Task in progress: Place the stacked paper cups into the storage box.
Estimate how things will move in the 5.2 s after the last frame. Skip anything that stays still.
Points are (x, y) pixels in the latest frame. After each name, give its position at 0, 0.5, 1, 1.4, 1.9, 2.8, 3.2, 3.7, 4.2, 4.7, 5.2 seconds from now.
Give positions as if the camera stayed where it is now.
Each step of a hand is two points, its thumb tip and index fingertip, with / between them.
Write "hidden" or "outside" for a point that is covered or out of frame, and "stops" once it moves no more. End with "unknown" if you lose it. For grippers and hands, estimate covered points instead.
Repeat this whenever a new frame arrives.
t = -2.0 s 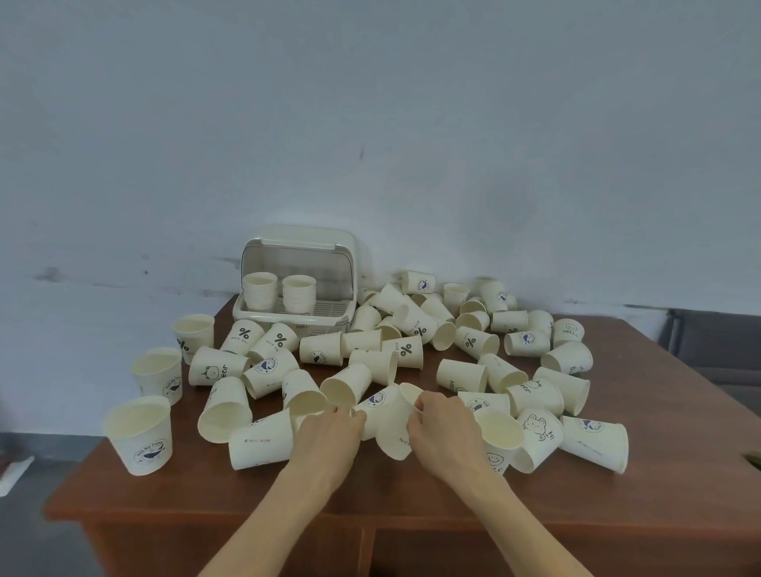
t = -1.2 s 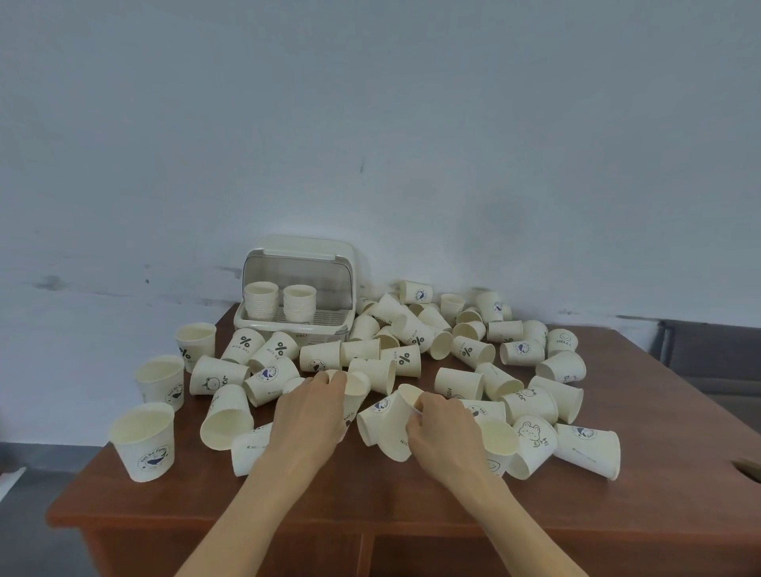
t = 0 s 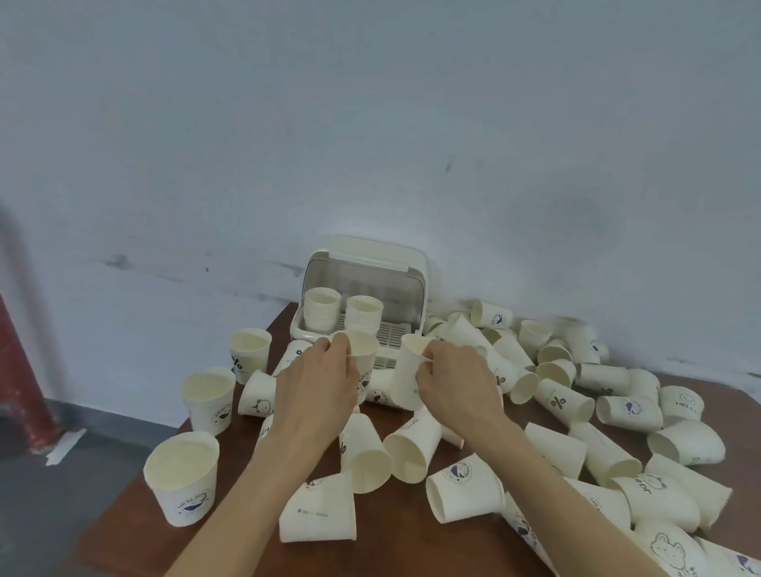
white paper cup with dark print: (361, 362) (330, 337) (325, 325) (323, 266) (327, 287) (321, 302) stops
white paper cup: (411, 371) (373, 279) (365, 299) (362, 309) stops
left hand: (349, 351)/(347, 351) (316, 330)/(312, 334) (309, 315)/(306, 320) (314, 270)/(313, 275) (314, 287)/(319, 285) (359, 329)/(363, 306) (397, 373)/(402, 347) (434, 395)/(440, 367) (473, 415)/(476, 384) (522, 455)/(528, 422) (532, 483)/(541, 453)
right hand: (432, 360)/(429, 366) (390, 275)/(388, 277) (377, 299)/(376, 306) (374, 316)/(375, 323) (372, 317)/(368, 317) (418, 349)/(410, 333) (450, 390)/(441, 359) (482, 407)/(473, 378) (541, 433)/(531, 410) (622, 483)/(609, 450) (615, 559)/(610, 541)

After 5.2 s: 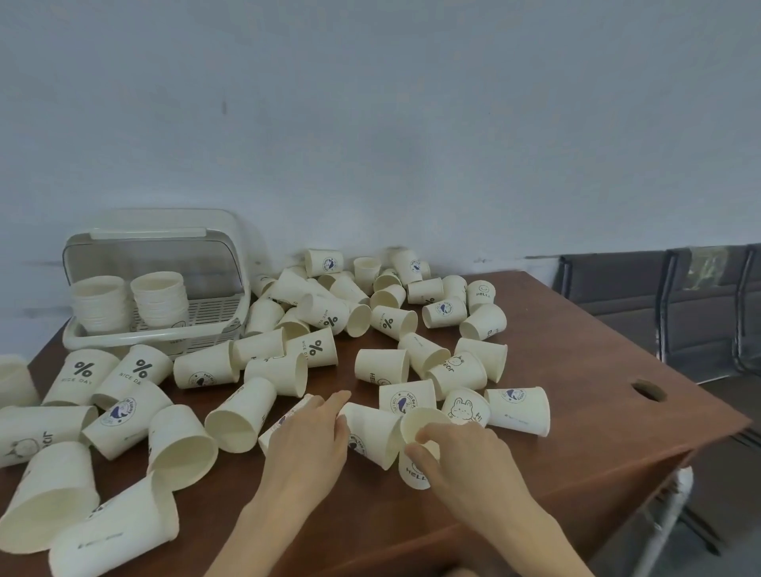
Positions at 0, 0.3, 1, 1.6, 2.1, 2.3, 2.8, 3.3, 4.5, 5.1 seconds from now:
HELLO smiley paper cup: (422, 446) (408, 432) (391, 396) (392, 358) (365, 348) (333, 343) (207, 325) (128, 251) (151, 288) (156, 289)
paper cup with round logo: (372, 434) (361, 422) (347, 407) (353, 380) (323, 349) (292, 339) (169, 336) (107, 352) (70, 269) (95, 277)
left hand: (343, 403)/(351, 373) (365, 422)/(378, 403) (347, 427)/(371, 403) (337, 404)/(342, 399) (310, 365)/(309, 365) (269, 348)/(269, 350) (131, 345)/(134, 353) (74, 363)/(75, 371) (34, 267)/(46, 282) (54, 284)/(70, 277)
right hand: (406, 436)/(410, 423) (422, 438)/(419, 441) (406, 393)/(404, 398) (403, 365)/(404, 369) (385, 347)/(387, 355) (355, 341)/(354, 342) (229, 319)/(233, 324) (155, 238)/(155, 243) (167, 301)/(162, 290) (153, 307)/(142, 283)

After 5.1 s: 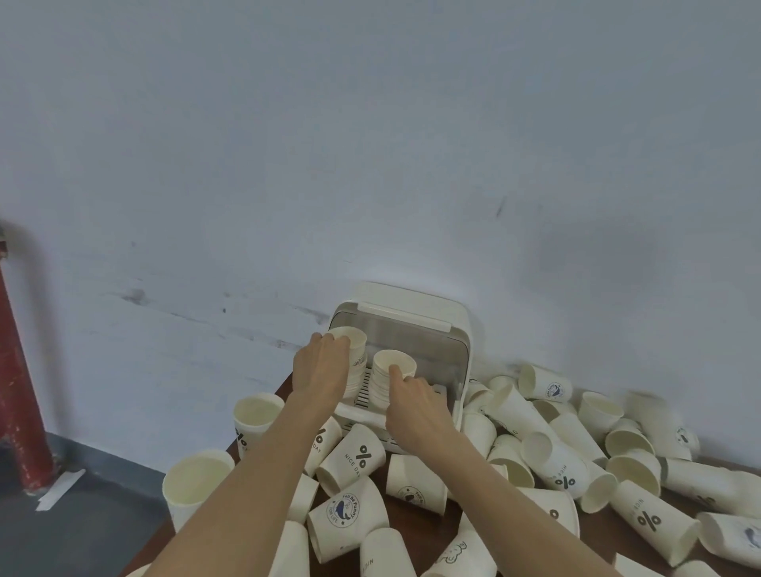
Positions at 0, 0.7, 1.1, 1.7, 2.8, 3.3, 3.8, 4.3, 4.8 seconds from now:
left hand: (329, 349)/(338, 344) (340, 384)/(340, 349) (358, 430)/(360, 413) (364, 504)/(366, 474) outside/(356, 533) (456, 554)/(457, 525) (582, 548)/(582, 517) outside outside
right hand: (396, 400)/(392, 371) (425, 421)/(412, 399) (449, 465)/(437, 436) (459, 561)/(444, 523) outside outside outside outside outside

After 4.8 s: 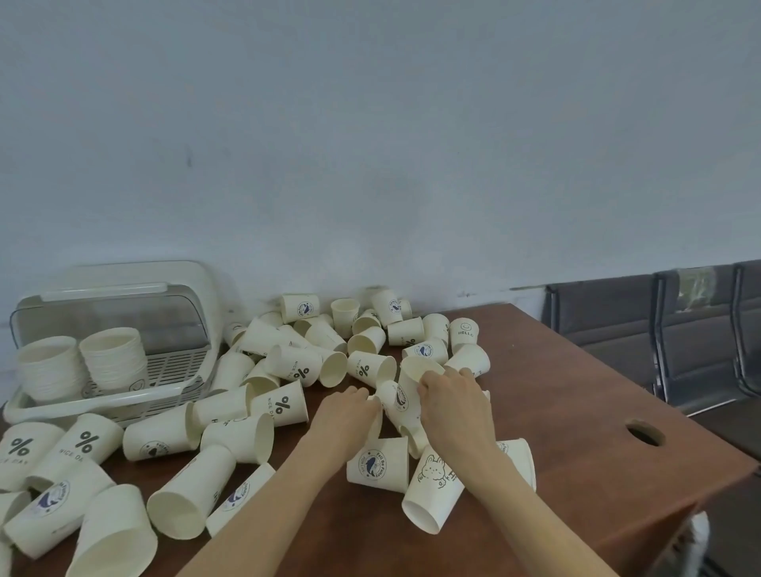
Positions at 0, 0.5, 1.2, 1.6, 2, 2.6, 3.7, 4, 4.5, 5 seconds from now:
paper cup with blue whale logo: (414, 385) (377, 384) (234, 379) (143, 345) (99, 305) (109, 345) stops
HELLO smiley paper cup: (373, 419) (326, 387) (156, 370) (85, 376) (52, 372) (1, 312) (44, 351) stops
left hand: (357, 416)/(372, 400) (307, 374)/(311, 374) (119, 356)/(123, 362) (24, 371)/(34, 380) outside/(2, 377) outside (35, 373)/(28, 335) (62, 390)/(64, 370) (81, 438)/(88, 403) (133, 460)/(136, 423)
right hand: (428, 377)/(428, 389) (392, 371)/(394, 383) (233, 361)/(243, 373) (143, 327)/(153, 334) (100, 288)/(111, 295) (131, 344)/(126, 347) (121, 370)/(101, 322) (134, 377)/(106, 341) (173, 432)/(158, 404) (217, 476)/(210, 433)

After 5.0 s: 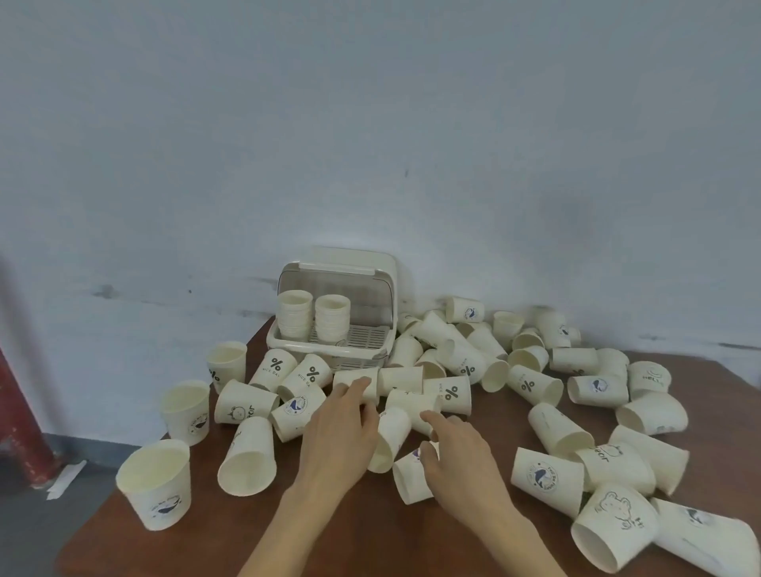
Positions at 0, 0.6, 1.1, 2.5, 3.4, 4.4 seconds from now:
paper cup with percent sign: (448, 395) (448, 395) (447, 389) (522, 375) (553, 341) (458, 334)
HELLO smiley paper cup: (508, 327) (508, 327) (508, 327) (508, 327) (513, 322) (425, 293)
left hand: (371, 394)/(371, 368) (404, 379)/(405, 354) (413, 355)/(413, 333) (485, 344)/(489, 328) (503, 323)/(506, 322) (413, 283)/(410, 295)
right hand: (424, 429)/(418, 394) (454, 399)/(450, 372) (468, 374)/(473, 381) (544, 370)/(545, 373) (569, 336)/(569, 341) (478, 320)/(478, 327)

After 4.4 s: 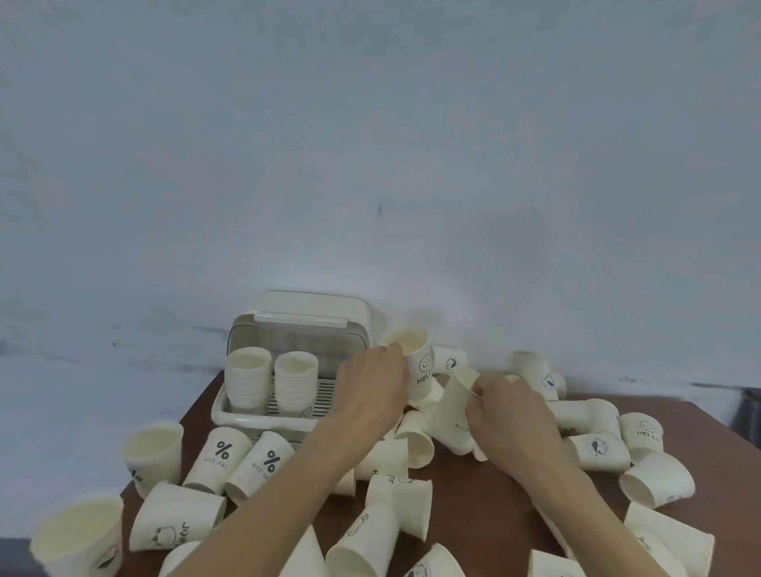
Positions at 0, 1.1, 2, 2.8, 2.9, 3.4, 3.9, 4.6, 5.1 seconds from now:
paper cup with percent sign: (454, 412) (292, 346) (296, 364) stops
HELLO smiley paper cup: (413, 360) (233, 370) (243, 343) (248, 362) stops
left hand: (399, 351)/(396, 366) (214, 363)/(215, 383) (231, 343)/(233, 355) (248, 386)/(248, 360) (254, 387)/(255, 370) (290, 442)/(297, 411) (300, 483)/(308, 449) (300, 523)/(310, 486) (299, 537)/(309, 503)
right hand: (480, 396)/(480, 405) (303, 341)/(302, 345) (309, 382)/(302, 371) (310, 399)/(305, 355) (314, 406)/(305, 376) (353, 475)/(349, 427) (370, 515)/(368, 463) (379, 537)/(376, 486) (404, 575)/(399, 528)

